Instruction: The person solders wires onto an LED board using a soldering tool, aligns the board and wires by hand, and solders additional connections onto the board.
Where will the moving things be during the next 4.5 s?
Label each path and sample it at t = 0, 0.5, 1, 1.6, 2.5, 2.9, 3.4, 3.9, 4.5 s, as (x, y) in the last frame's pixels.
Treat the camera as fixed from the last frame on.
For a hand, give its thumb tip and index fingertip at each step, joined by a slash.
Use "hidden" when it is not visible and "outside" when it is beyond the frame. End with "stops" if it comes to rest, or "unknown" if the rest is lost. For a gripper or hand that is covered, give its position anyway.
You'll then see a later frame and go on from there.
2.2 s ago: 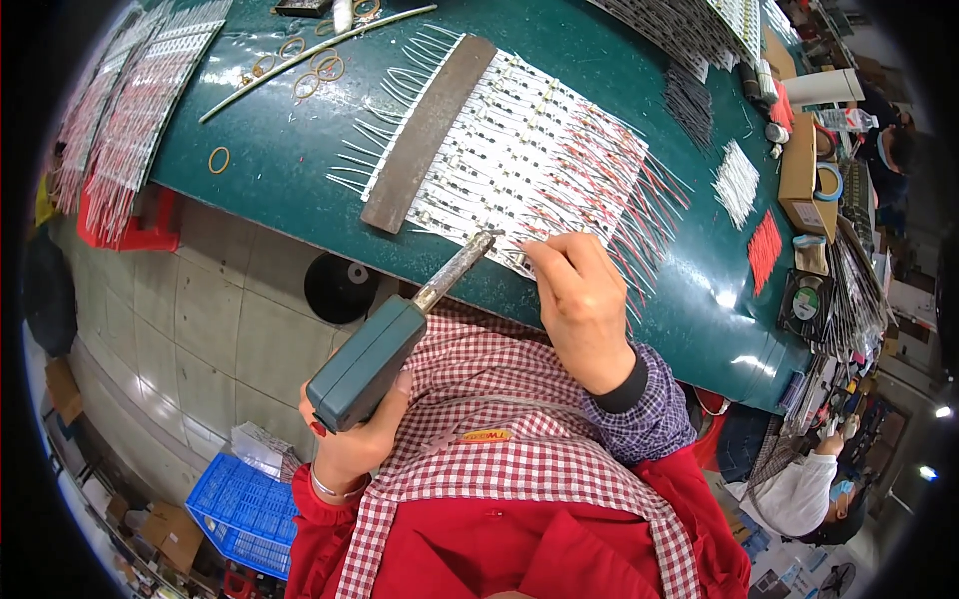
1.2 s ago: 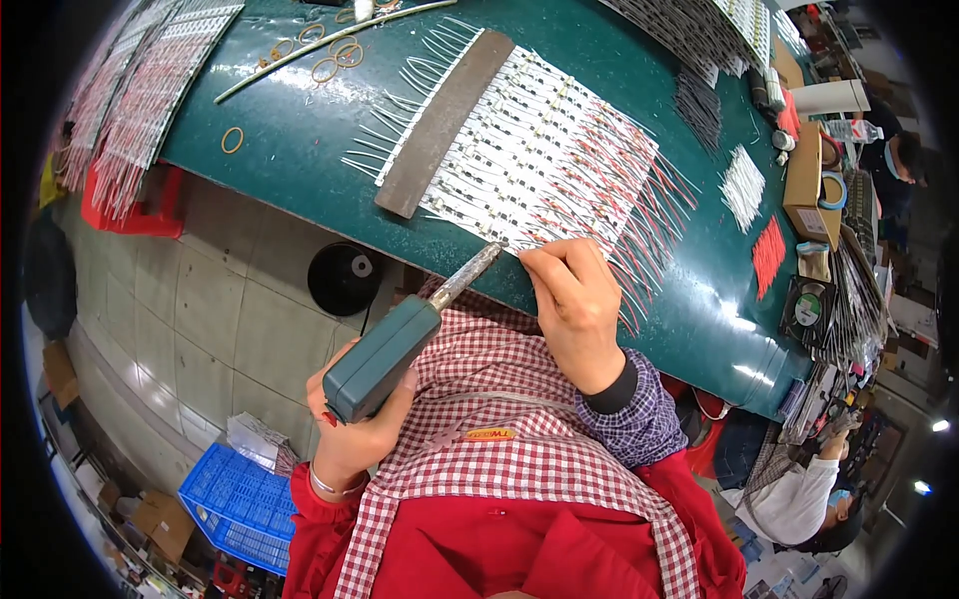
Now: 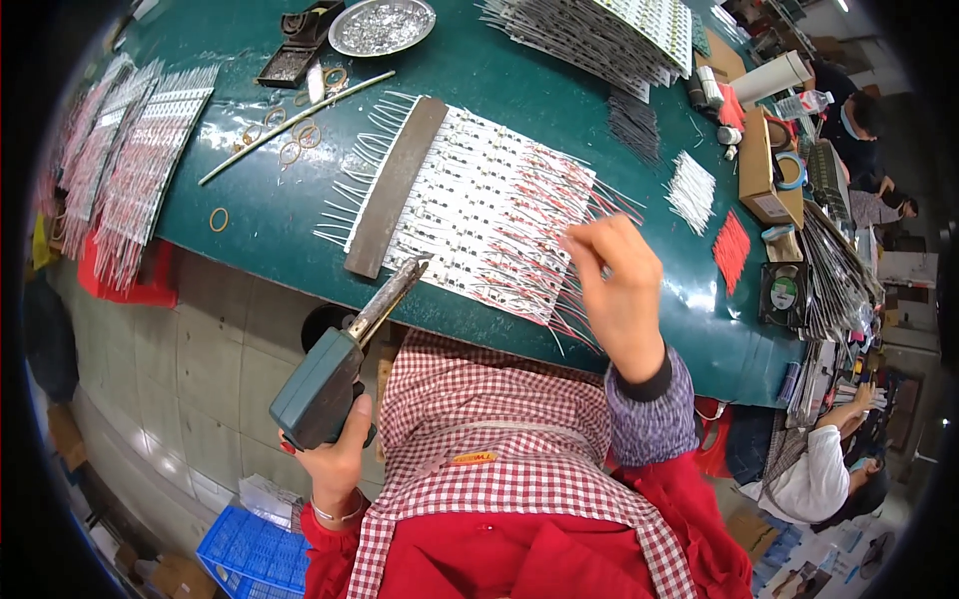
teal soldering gun: (325, 377) (298, 355) (253, 235) (254, 272) (264, 187) (289, 147) (295, 142) stops
small bunch of red wires: (562, 237) (552, 209) (658, 233) (546, 201) (713, 251) hidden hidden hidden hidden
left hand: (358, 400)/(336, 371) (339, 381)/(312, 351) (288, 265)/(284, 248) (297, 302)/(289, 281) (270, 215)/(284, 216) (307, 169)/(302, 183) (331, 172)/(283, 166) (402, 225)/(372, 202) (384, 214)/(354, 216)
right hand: (573, 245)/(574, 238) (557, 218)/(563, 216) (667, 239)/(670, 236) (551, 213)/(559, 207) (716, 255)/(729, 235) (609, 239)/(614, 202) (494, 319)/(463, 265) stops

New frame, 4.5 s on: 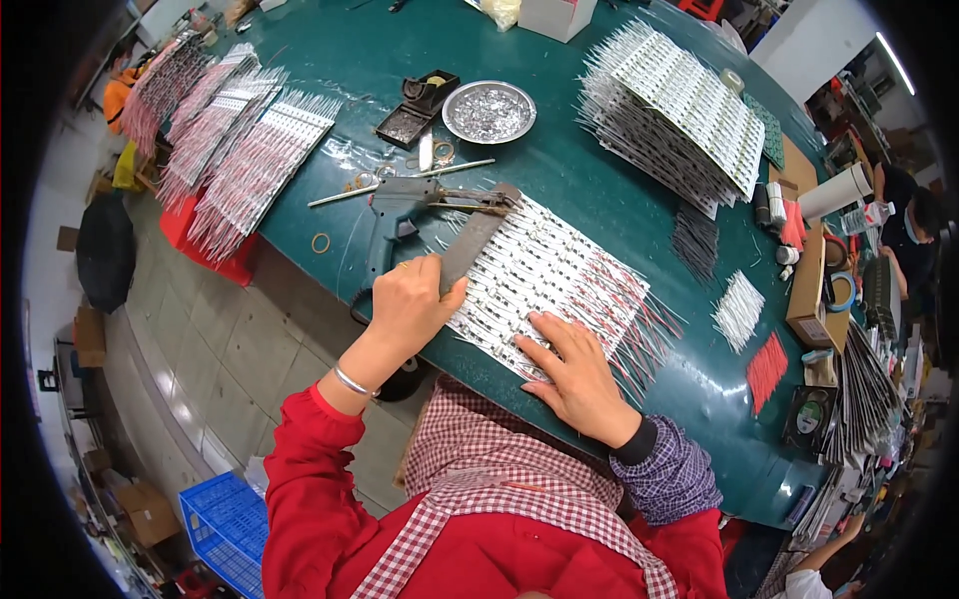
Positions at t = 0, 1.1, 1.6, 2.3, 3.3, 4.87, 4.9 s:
flat brown metal bar: (466, 249) (448, 239) stops
long thin pale stick: (400, 178) (383, 176) (302, 226) (442, 398) (459, 364) (533, 305) (535, 306)
left hand: (461, 281)/(436, 276) (315, 211)/(313, 207) (257, 330)/(262, 302) (398, 469)/(403, 462) (410, 440)/(415, 433) (483, 375)/(485, 366) (488, 377)/(490, 367)
right hand: (529, 388)/(520, 339) (575, 377)/(570, 328) (518, 356)/(506, 318) (534, 340)/(524, 311) (546, 334)/(537, 304) (578, 232)/(581, 228) (582, 237)/(585, 233)

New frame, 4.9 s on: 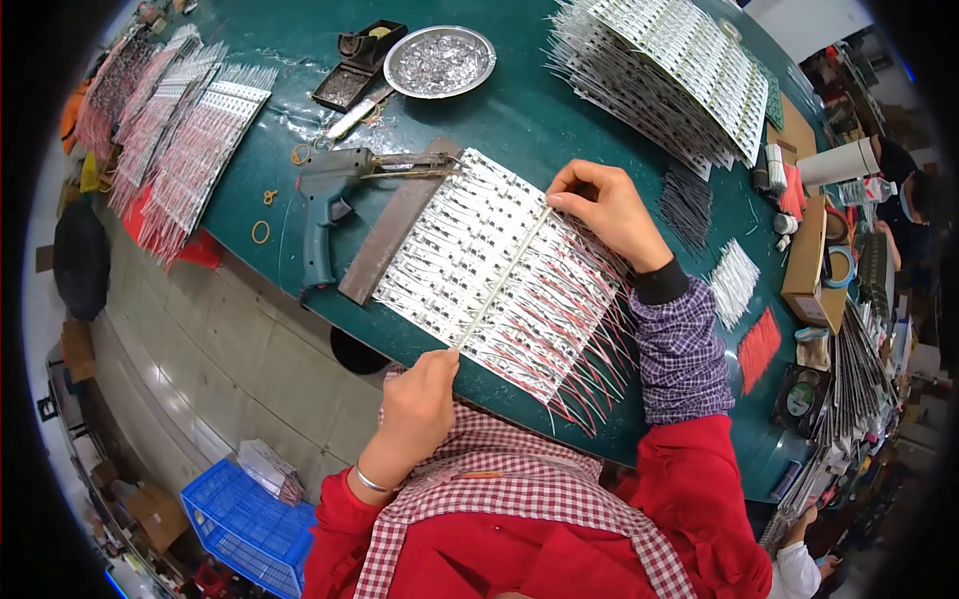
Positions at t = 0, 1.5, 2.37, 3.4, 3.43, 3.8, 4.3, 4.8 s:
teal soldering gun: (333, 172) (333, 172) (333, 172) hidden hidden hidden (209, 245) (248, 268)
long thin pale stick: (501, 280) (491, 259) (447, 230) hidden hidden hidden (475, 219) (475, 219)
small bunch of black wires: hidden hidden hidden hidden hidden hidden (686, 191) (642, 181)
left hand: (451, 365)/(452, 355) (417, 370)/(457, 288) (378, 335)/(412, 260) (316, 224)/(281, 211) (313, 227)/(280, 211) (295, 229)/(291, 205) (232, 280)/(239, 237) (300, 333)/(287, 264)
right hand: (552, 200)/(556, 195) (558, 187)/(555, 171) (645, 233)/(647, 227) (653, 193)/(656, 190) (654, 193)/(658, 189) (641, 173)/(645, 175) (695, 210)/(689, 199) (603, 210)/(608, 206)

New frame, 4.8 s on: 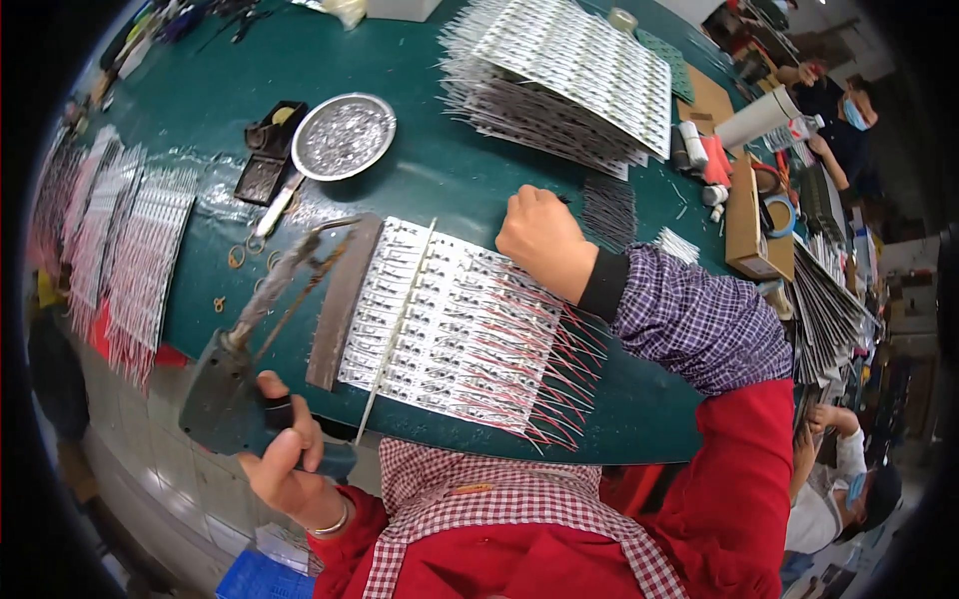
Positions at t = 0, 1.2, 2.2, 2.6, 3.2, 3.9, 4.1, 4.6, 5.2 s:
teal soldering gun: (222, 392) (391, 337) (372, 354) (382, 360) (388, 363) (370, 379) (373, 380) (384, 381) (375, 391)
small bunch of black wires: (560, 199) (473, 254) (467, 255) (466, 267) (466, 267) (467, 261) (463, 276) stops
left hand: (284, 435)/(253, 373) (417, 365)/(401, 350) (405, 377)/(389, 364) (408, 382)/(394, 368) (414, 385)/(400, 372) (401, 400)/(386, 382) (401, 398)/(389, 382) (407, 401)/(396, 387) (403, 408)/(390, 392)
right hand: (530, 237)/(533, 232) (502, 260)/(478, 245) (489, 258)/(474, 247) (483, 269)/(470, 261) (497, 274)/(472, 259) (494, 270)/(473, 256) (484, 281)/(468, 270) (488, 286)/(467, 273) (492, 291)/(469, 276)

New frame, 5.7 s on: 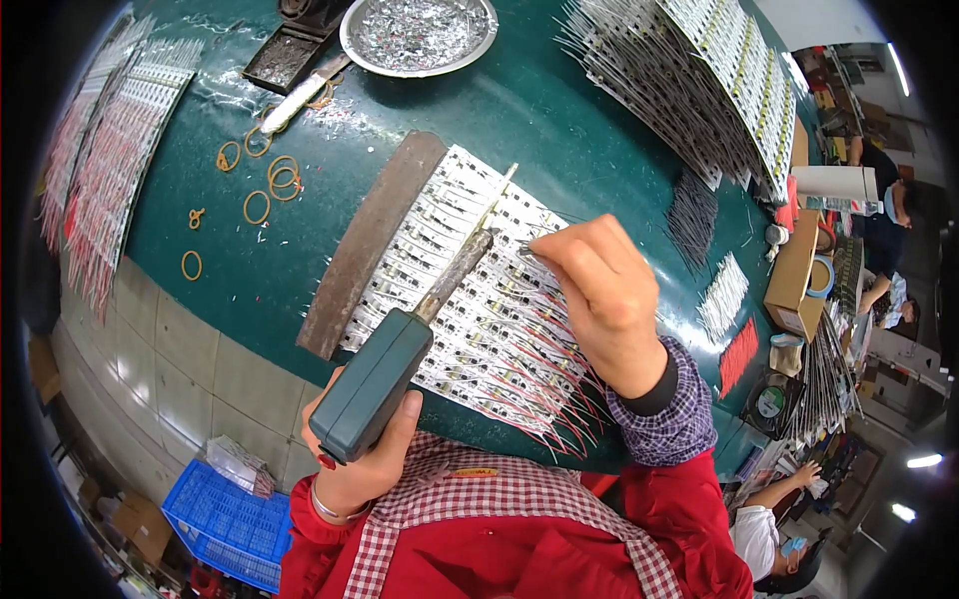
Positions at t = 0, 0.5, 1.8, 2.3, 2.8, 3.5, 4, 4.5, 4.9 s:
teal soldering gun: (379, 376) (392, 382) (378, 396) (387, 398) (390, 398) (371, 408) (380, 413) (382, 412) (371, 418)
small bunch of black wires: (529, 250) (515, 265) (509, 282) (506, 280) (506, 280) (499, 296) stops
left hand: (413, 399)/(397, 372) (417, 407)/(405, 383) (404, 418)/(390, 391) (410, 421)/(396, 397) (412, 424)/(399, 402) (398, 429)/(384, 403) (402, 435)/(389, 409) (403, 433)/(391, 410) (397, 439)/(385, 414)
right hand: (559, 262)/(549, 245) (547, 281)/(530, 263) (543, 296)/(521, 279) (534, 293)/(517, 277) (538, 299)/(520, 276) (525, 302)/(514, 292) (530, 307)/(509, 292) stops

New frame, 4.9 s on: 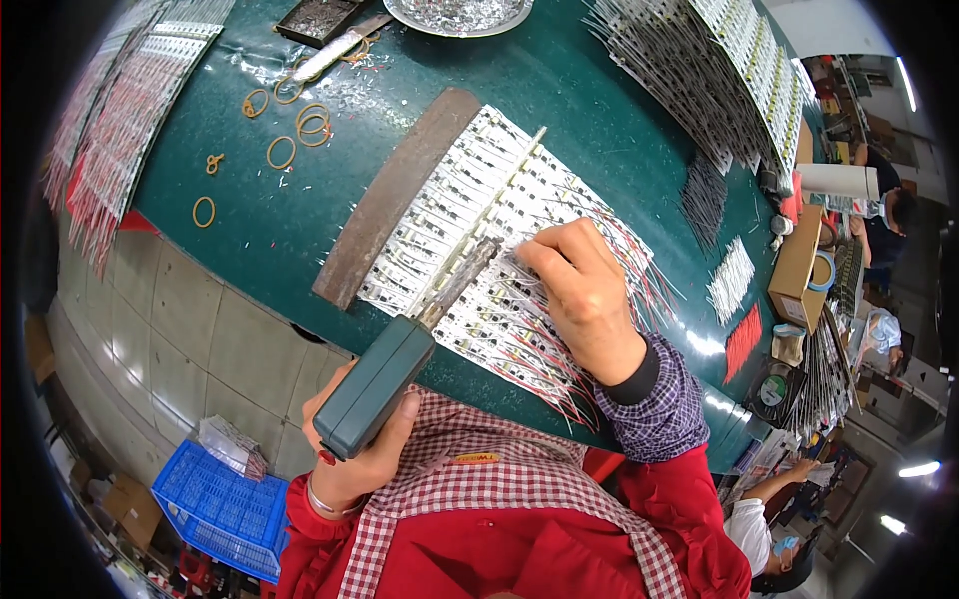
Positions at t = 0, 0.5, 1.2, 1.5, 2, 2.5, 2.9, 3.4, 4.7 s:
teal soldering gun: (382, 379) (377, 383) (382, 386) (388, 388) (376, 395) (372, 399) hidden hidden (357, 409)
small bunch of black wires: (517, 255) (515, 267) (510, 274) (509, 273) (516, 279) (505, 288) (500, 286) (497, 286) (549, 301)
left hand: (408, 402)/(397, 375) (403, 401)/(389, 374) (407, 408)/(393, 380) (408, 410)/(395, 383) (403, 417)/(388, 388) (399, 421)/(383, 393) unknown
right hand: (547, 273)/(530, 253) (540, 280)/(524, 264) (543, 286)/(522, 270) (544, 287)/(523, 271) (548, 291)/(529, 274) (534, 297)/(520, 287) (533, 301)/(514, 286) (532, 303)/(512, 289) (582, 342)/(566, 307)

